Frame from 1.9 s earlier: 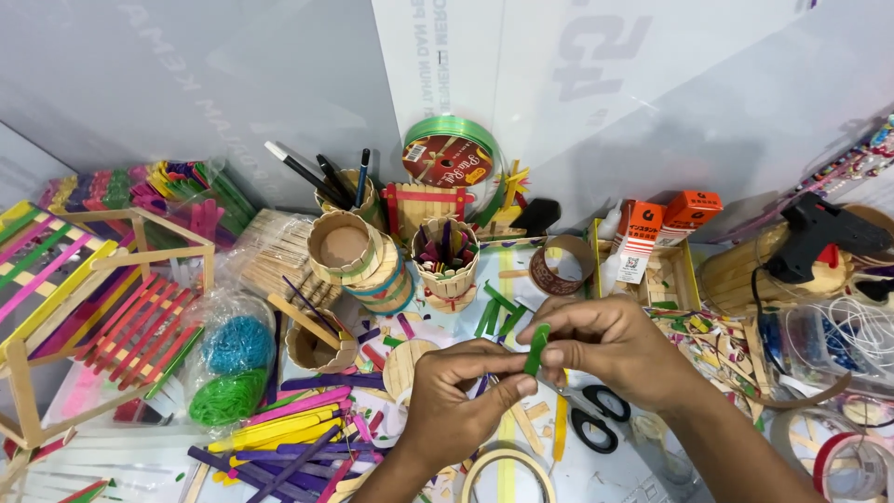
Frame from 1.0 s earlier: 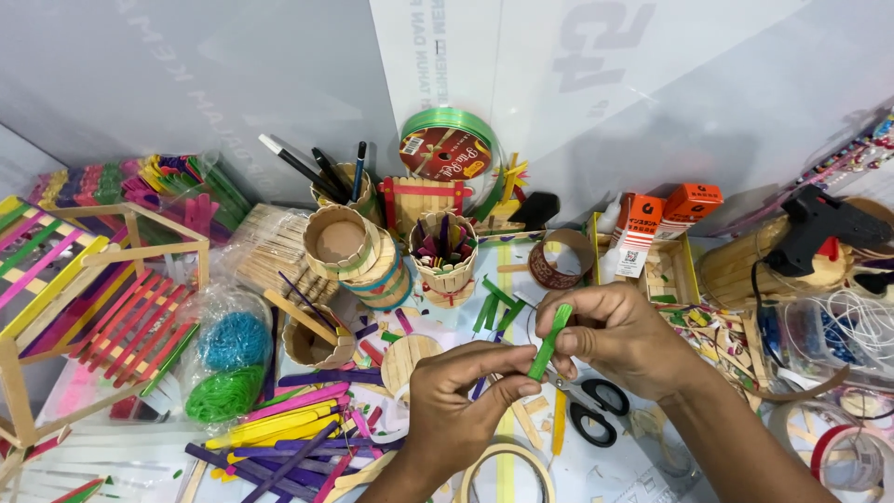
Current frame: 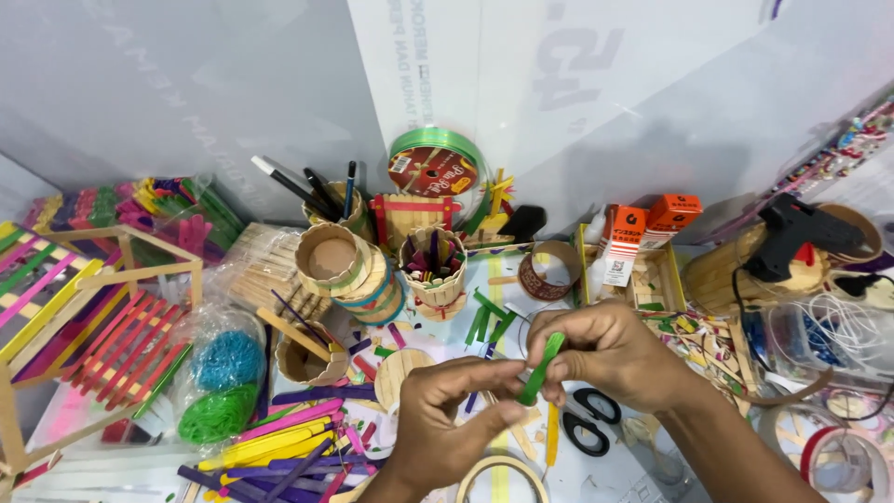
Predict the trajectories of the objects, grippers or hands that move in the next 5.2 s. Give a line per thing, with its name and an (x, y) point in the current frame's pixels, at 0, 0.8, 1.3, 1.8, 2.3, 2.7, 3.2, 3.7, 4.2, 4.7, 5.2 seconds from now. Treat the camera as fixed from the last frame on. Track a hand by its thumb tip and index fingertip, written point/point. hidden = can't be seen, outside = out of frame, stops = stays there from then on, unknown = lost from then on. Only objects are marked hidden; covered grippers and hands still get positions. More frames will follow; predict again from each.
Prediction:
short green craft stick piece: (542, 367) (536, 375) (536, 387) (541, 388) (535, 391) (536, 390) (540, 387) (524, 347) (525, 349) (481, 334) (477, 336)
black-handled scissors: (578, 411) (578, 411) (578, 411) (578, 411) (578, 411) (578, 411) (578, 411) (578, 411) (578, 411) (578, 411) (556, 409)
left hand: (529, 410)/(524, 367) (534, 399)/(538, 427) (529, 408)/(546, 418) (528, 410)/(558, 419) (528, 416)/(548, 431) (530, 415)/(550, 425) (530, 403)/(552, 422) (518, 378)/(525, 395) (518, 381)/(522, 389) (480, 352)/(497, 378) (477, 353)/(491, 377)
right hand: (545, 374)/(532, 371) (530, 387)/(519, 384) (536, 388)/(524, 388) (544, 387)/(532, 388) (537, 391)/(525, 391) (538, 389)/(524, 390) (543, 390)/(529, 389) (512, 355)/(518, 369) (512, 356)/(524, 375) (574, 383)/(563, 364) (590, 443)/(568, 412)

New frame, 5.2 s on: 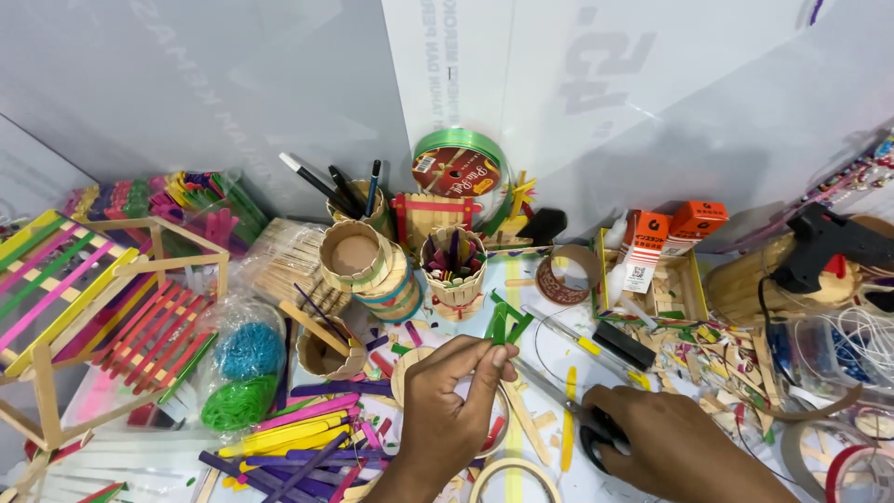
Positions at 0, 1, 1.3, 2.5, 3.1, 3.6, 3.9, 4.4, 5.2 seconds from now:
short green craft stick piece: (499, 335) (528, 348) (527, 349) (554, 383) (516, 354) (503, 352) (508, 360) stops
black-handled scissors: (576, 411) (572, 397) (567, 395) (599, 342) (596, 301) (606, 368) (606, 377) (600, 375) (606, 367)
left hand: (499, 351)/(511, 376) (526, 372)/(536, 403) (527, 373)/(534, 403) (548, 403)/(543, 418) (519, 365)/(525, 354) (494, 360)/(504, 360) (502, 366)/(513, 364) stops
right hand: (605, 449)/(583, 417) (553, 431)/(547, 376) (553, 433)/(548, 377) (568, 382)/(584, 329) (545, 343)/(582, 304) (597, 403)/(583, 361) (622, 428)/(599, 387) (615, 422)/(592, 386) (617, 412)/(593, 377)

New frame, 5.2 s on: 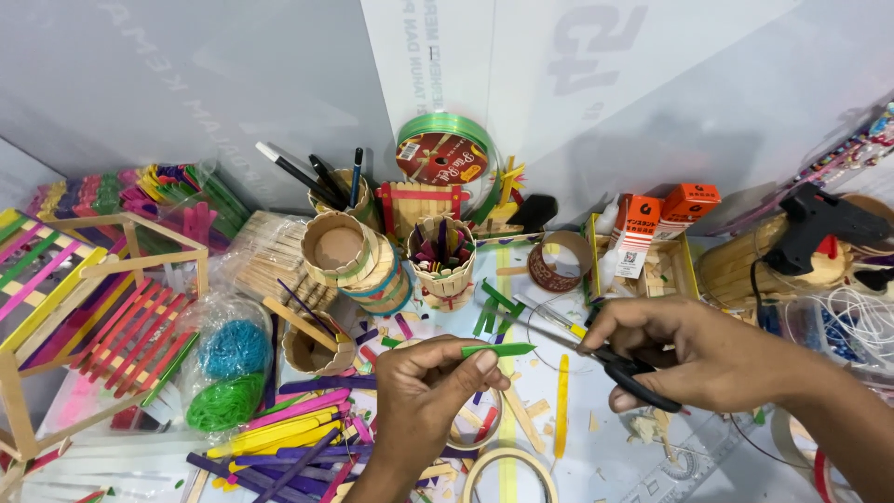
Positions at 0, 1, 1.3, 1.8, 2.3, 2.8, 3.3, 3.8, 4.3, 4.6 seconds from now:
short green craft stick piece: (497, 349) (494, 338) (501, 345) (508, 346) (571, 288) (576, 295) (583, 325) stops
black-handled scissors: (598, 355) (561, 442) stops
round wooden stick disc: (403, 372) (403, 372) (403, 372) (403, 372) (403, 372) (409, 372) (414, 372) (412, 382) (417, 431) (417, 431)
left hand: (491, 355)/(502, 357) (491, 351)/(495, 346) (502, 352)/(508, 356) (508, 357)/(501, 336) (490, 330)/(484, 309) (459, 325)/(451, 307) (395, 378)/(414, 354) (414, 412)/(401, 343) (371, 389)/(374, 385) (367, 375)/(393, 347)
right hand: (609, 399)/(584, 364) (548, 377)/(538, 328) (521, 352)/(517, 331) (530, 355)/(517, 335) (586, 310)/(581, 280) (604, 304)/(599, 285) (614, 324)/(608, 321) (618, 323)/(608, 316) (612, 329)/(604, 322) (613, 330)/(596, 323)

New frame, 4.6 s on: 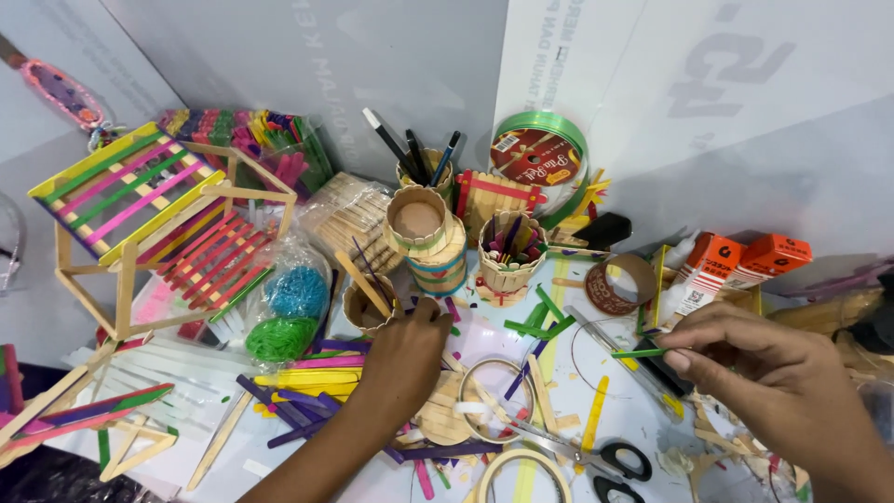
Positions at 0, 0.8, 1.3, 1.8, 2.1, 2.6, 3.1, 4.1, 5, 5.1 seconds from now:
short green craft stick piece: (640, 354) (591, 364) (582, 372) (594, 360) (602, 360) (568, 333) (566, 337) (565, 338) (576, 361) (577, 359)
small green stick offcut: (453, 330) (546, 342) (578, 365) (538, 327) (478, 311) (459, 322) stops
long green craft stick: hidden hidden hidden hidden hidden hidden hidden hidden (519, 308) (553, 315)
pile of yellow, purple and pink craft sticks: (310, 388) (310, 388) (310, 388) (310, 388) (310, 388) (310, 388) (341, 395) (348, 419) (316, 415) (316, 415)
left hand: (410, 347)/(439, 327) (536, 356)/(540, 343) (571, 373)/(576, 362) (528, 344)/(533, 326) (462, 324)/(484, 327) (388, 307)/(390, 292) (328, 380)/(337, 344) (363, 373)/(364, 368) (482, 320)/(524, 279) (495, 339)/(567, 263)
right hand: (675, 360)/(657, 349) (613, 367)/(611, 351) (596, 362)/(594, 346) (611, 355)/(610, 340) (620, 353)/(620, 340) (595, 333)/(596, 326) (592, 337)/(589, 328) (591, 335)/(589, 328) (601, 358)/(599, 354) (602, 359)/(589, 325)

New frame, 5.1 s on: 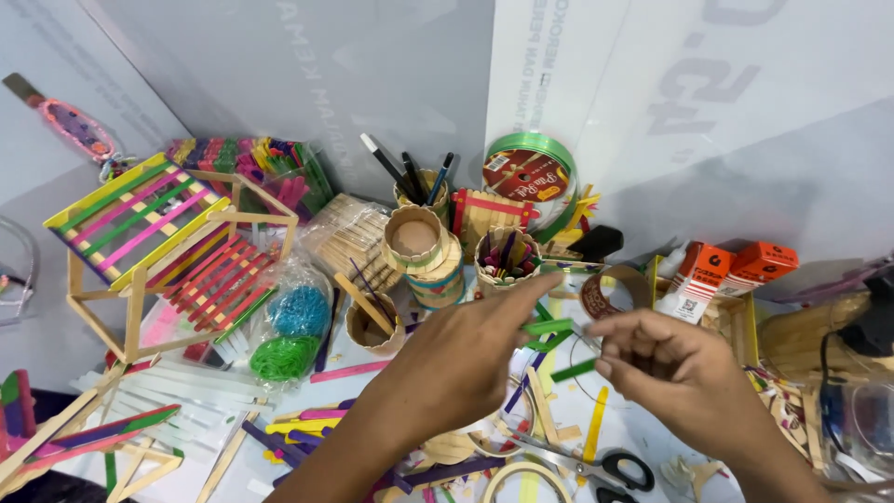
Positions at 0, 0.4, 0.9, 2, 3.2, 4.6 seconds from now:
short green craft stick piece: (574, 370) (591, 350) (609, 356) (622, 342) (662, 335) (647, 350)
long green craft stick: (548, 327) (589, 330) (578, 317) (614, 326) (630, 372) (633, 359)
left hand: (493, 352)/(559, 276) (558, 334)/(608, 257) (536, 294)/(547, 226) (619, 322)/(630, 305) (645, 367)/(645, 356) (633, 374)/(643, 350)
right hand: (598, 369)/(585, 336) (616, 340)/(603, 327) (640, 334)/(627, 323) (654, 341)/(647, 327) (667, 347)/(642, 317) (674, 356)/(666, 341)

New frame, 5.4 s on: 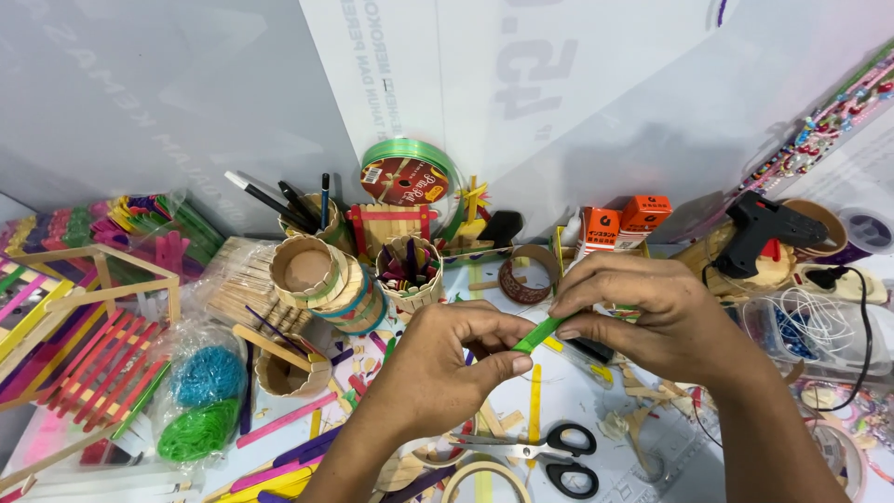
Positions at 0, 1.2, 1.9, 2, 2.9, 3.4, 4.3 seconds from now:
short green craft stick piece: (538, 334) (545, 331) (549, 305) (547, 311) hidden hidden hidden
long green craft stick: (525, 347) (538, 338) (535, 325) (522, 355) (497, 332) (419, 280) (442, 320)
left hand: (530, 359)/(541, 338) (541, 345)/(541, 348) (541, 334)/(542, 325) (537, 334)/(538, 319) (494, 304)/(477, 323) (395, 253)/(389, 274) (408, 315)/(411, 327)
right hand: (561, 332)/(553, 322) (559, 334)/(550, 325) (557, 300)/(562, 306) (548, 313)/(552, 317) (546, 345)/(531, 329) (556, 437)/(540, 418) (575, 469)/(551, 455)

